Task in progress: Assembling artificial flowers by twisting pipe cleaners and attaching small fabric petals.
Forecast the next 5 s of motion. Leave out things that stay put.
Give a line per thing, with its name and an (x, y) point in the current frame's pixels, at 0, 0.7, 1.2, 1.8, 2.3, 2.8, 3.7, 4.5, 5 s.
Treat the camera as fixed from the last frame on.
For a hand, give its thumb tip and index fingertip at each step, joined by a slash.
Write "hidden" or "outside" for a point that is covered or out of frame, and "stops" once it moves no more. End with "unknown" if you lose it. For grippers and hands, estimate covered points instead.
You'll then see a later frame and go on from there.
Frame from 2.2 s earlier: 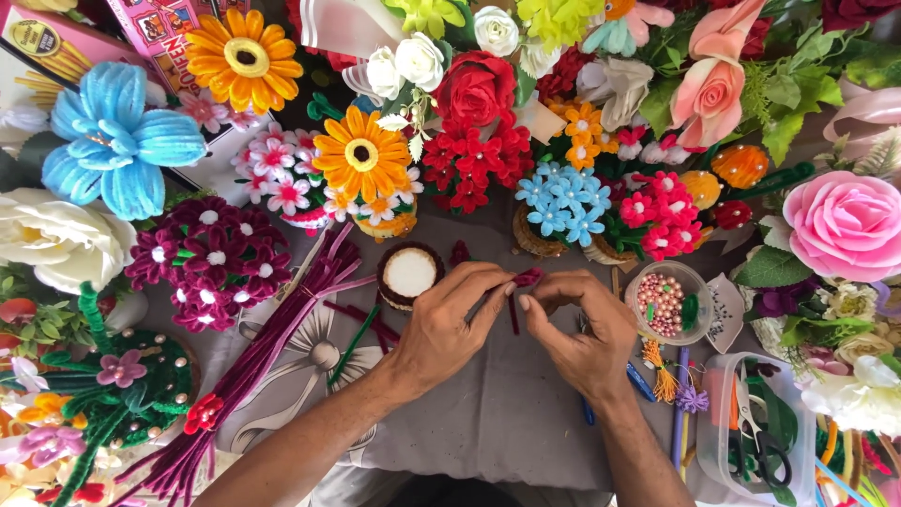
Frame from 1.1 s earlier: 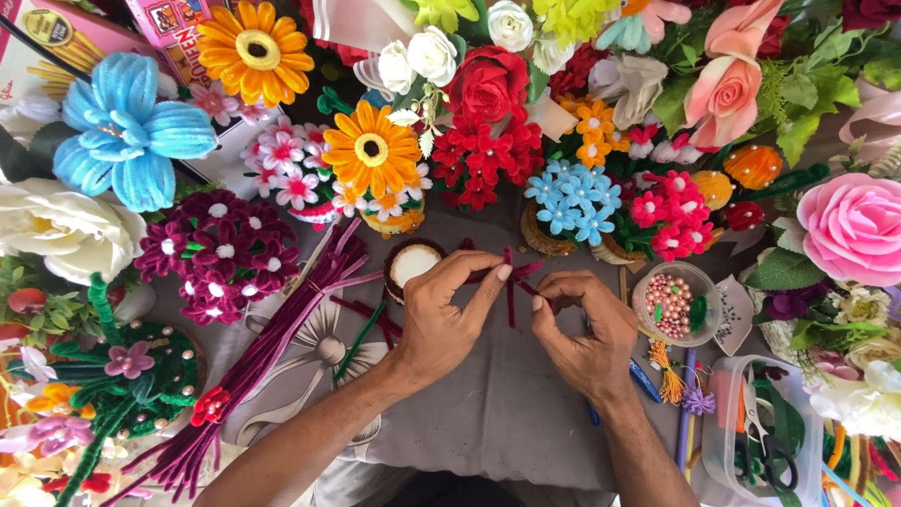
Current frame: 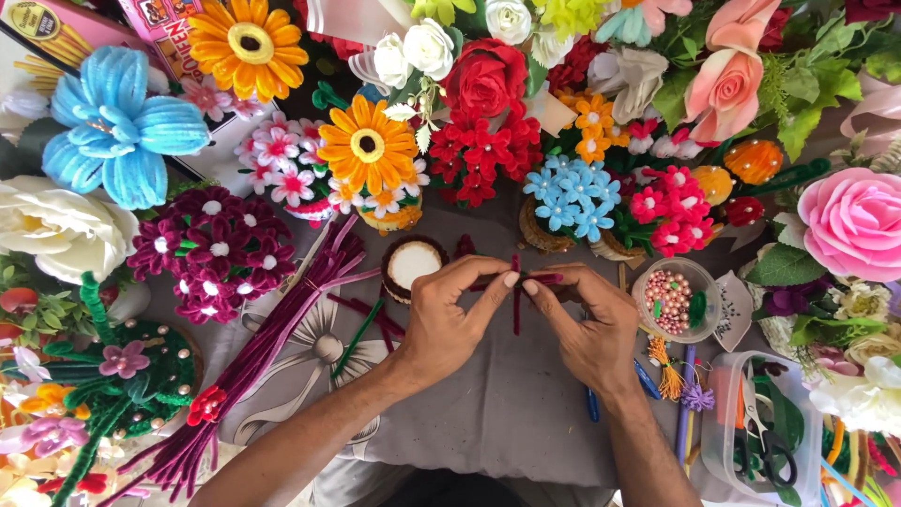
left hand: (507, 273)/(515, 274) (515, 282)/(524, 285) (507, 273)/(513, 279) (506, 276)/(514, 281) (524, 297)/(513, 268) (526, 294)/(524, 275) (520, 293)/(518, 279) (510, 282)/(505, 272) (514, 292)/(510, 277)
right hand: (534, 282)/(533, 269) (528, 294)/(539, 282) (534, 281)/(534, 280) (537, 283)/(533, 283) (550, 280)/(548, 274) (536, 284)/(537, 283) (532, 287)/(529, 285) (529, 291)/(528, 305) (514, 305)/(519, 285)

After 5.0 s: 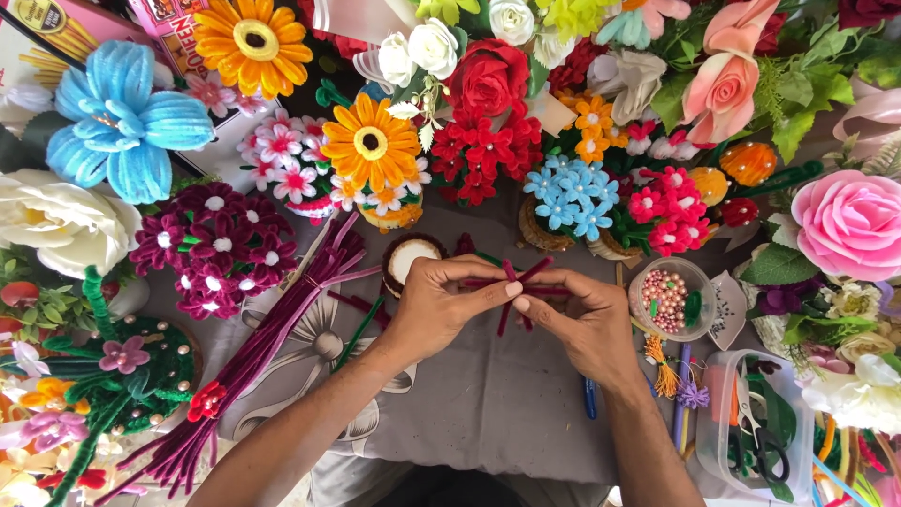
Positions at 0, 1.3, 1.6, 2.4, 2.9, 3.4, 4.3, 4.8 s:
left hand: (515, 289)/(510, 275) (514, 280)/(516, 284) (520, 278)/(520, 283) (523, 296)/(525, 280) (522, 304)/(524, 289) (517, 308)/(519, 293) (517, 308)/(515, 296) (518, 308)/(514, 300)
right hand: (514, 302)/(519, 283) (515, 298)/(517, 292) (519, 297)/(522, 289) (534, 294)/(537, 291) (537, 291)/(535, 271) (524, 308)/(526, 295) (528, 299)/(532, 290) (515, 299)/(515, 293)

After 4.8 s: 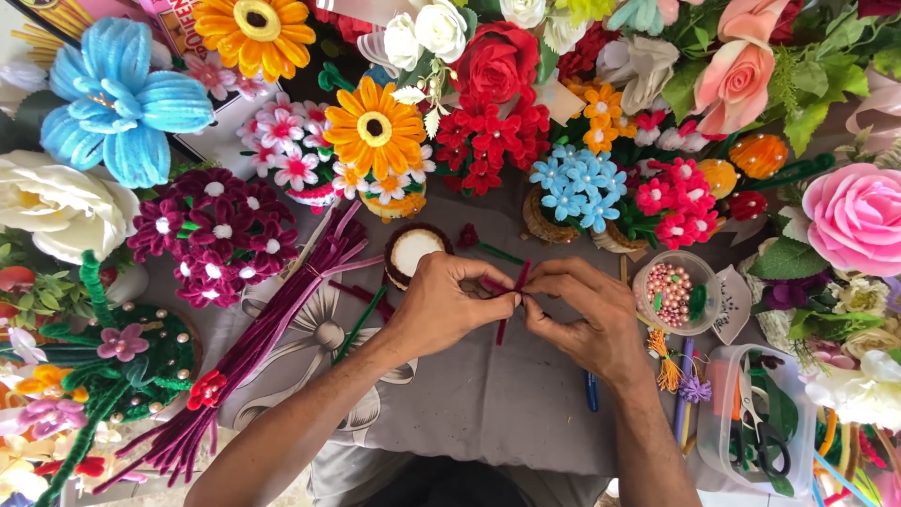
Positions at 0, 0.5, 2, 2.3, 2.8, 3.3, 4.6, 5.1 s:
burgundy pipe cleaner star: (514, 293) (514, 292) (516, 272) (515, 279) (509, 277) (516, 288) (514, 278) (520, 278)
left hand: (523, 301)/(519, 293) (526, 300)/(519, 296) (519, 279)/(516, 268) (520, 284)/(520, 278) (509, 280)/(513, 281) (521, 290)/(521, 295) (517, 282)/(520, 277) (515, 283)/(517, 275)
right hand: (520, 291)/(520, 285) (528, 287)/(521, 296) (549, 274)/(549, 266) (550, 275)/(549, 268) (555, 280)/(557, 259) (556, 274)/(556, 262) (550, 294)/(552, 267) (547, 279)/(546, 269)

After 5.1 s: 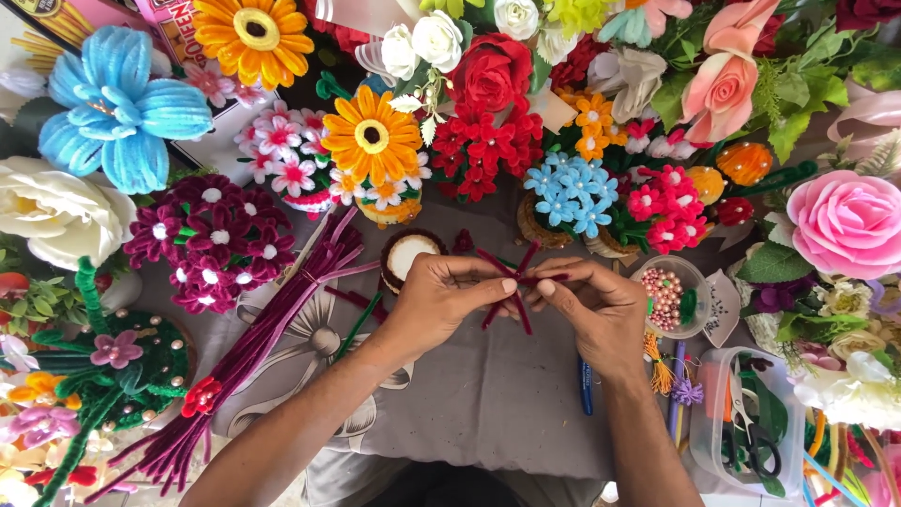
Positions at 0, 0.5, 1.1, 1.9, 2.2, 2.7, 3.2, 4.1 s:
right hand: (541, 283)/(540, 273) (531, 297)/(541, 292) (537, 292)/(550, 289) (531, 284)/(530, 281) (539, 281)/(530, 275) (534, 286)/(537, 286) (535, 286)/(532, 293) (536, 283)/(529, 293)

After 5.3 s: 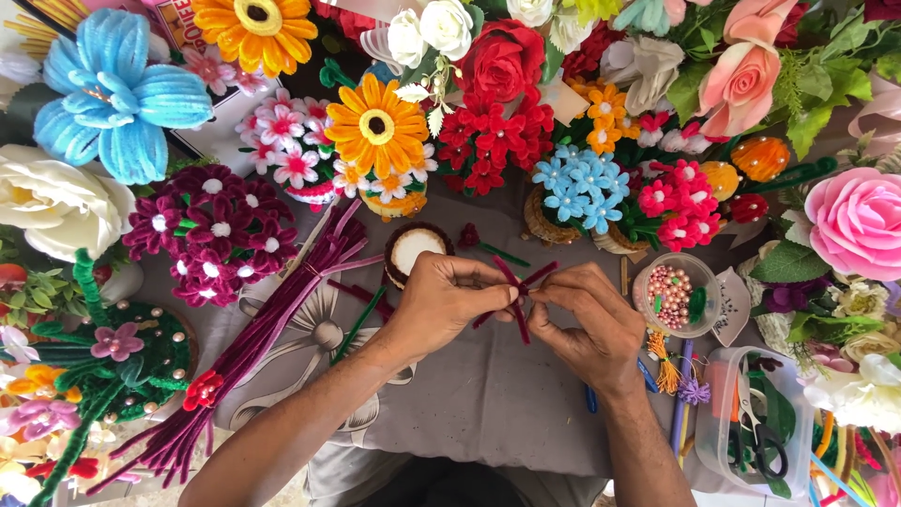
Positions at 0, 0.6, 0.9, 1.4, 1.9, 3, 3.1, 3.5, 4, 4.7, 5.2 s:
burgundy pipe cleaner star: (517, 290) (517, 291) (520, 295) (525, 305) (531, 314) stops
left hand: (517, 297)/(517, 284) (513, 296)/(515, 292) (516, 302)/(516, 300) (519, 307)/(520, 308) (526, 318)/(527, 315) (533, 314)/(532, 308) stops
right hand: (536, 288)/(531, 296) (523, 295)/(528, 292) (526, 296)/(530, 302) (536, 317)/(533, 321) (551, 336)/(540, 334) (540, 310)/(537, 310) (542, 310)/(545, 317) (551, 313)/(549, 323) (549, 317)/(544, 320) (546, 316)/(549, 307) (545, 316)/(541, 323)

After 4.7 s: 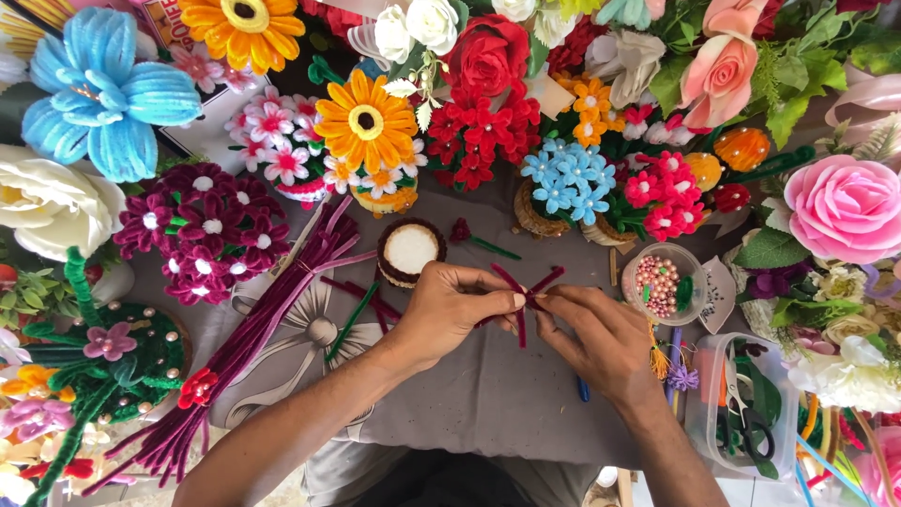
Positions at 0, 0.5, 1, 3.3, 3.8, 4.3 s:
right hand: (537, 306)/(540, 296) (537, 305)/(532, 312) (538, 304)/(541, 317) unknown

